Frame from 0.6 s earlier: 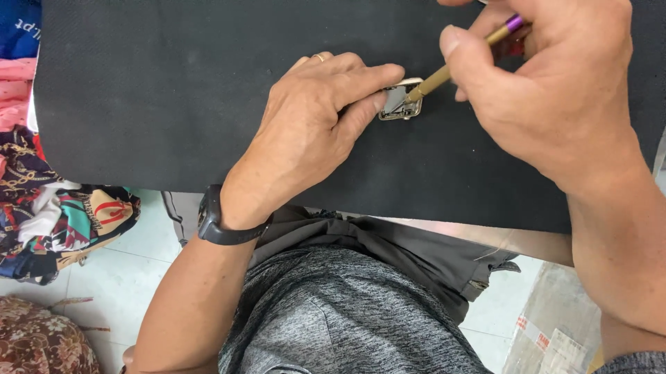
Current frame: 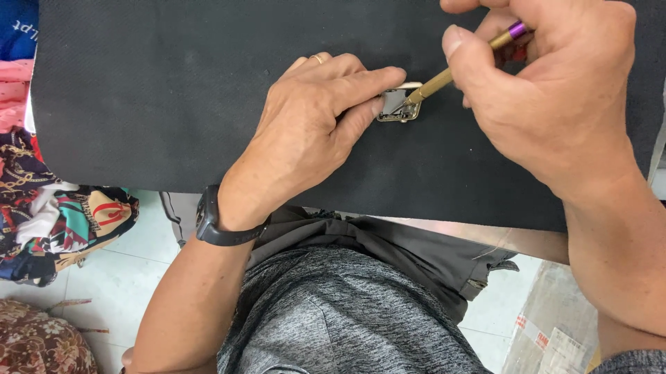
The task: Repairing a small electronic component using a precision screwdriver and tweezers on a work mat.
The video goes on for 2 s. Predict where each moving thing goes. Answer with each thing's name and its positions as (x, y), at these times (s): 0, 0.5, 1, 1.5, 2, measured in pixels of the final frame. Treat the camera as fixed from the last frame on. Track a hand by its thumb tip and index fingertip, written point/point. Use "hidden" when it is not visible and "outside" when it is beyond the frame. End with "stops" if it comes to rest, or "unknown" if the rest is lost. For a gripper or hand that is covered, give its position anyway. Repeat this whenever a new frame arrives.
gold precision screwdriver with purple band: (460, 70) (460, 80) (463, 87) hidden hidden
small opened smartwatch body: (400, 103) (401, 109) (401, 110) (393, 116) hidden
left hand: (380, 96)/(402, 76) (375, 101)/(407, 85) (378, 100)/(408, 85) (385, 106)/(399, 110) (384, 109)/(417, 99)
right hand: (462, 27)/(451, 17) (450, 43)/(438, 30) (448, 54)/(432, 47) (404, 72)/(408, 88) (396, 85)/(370, 72)

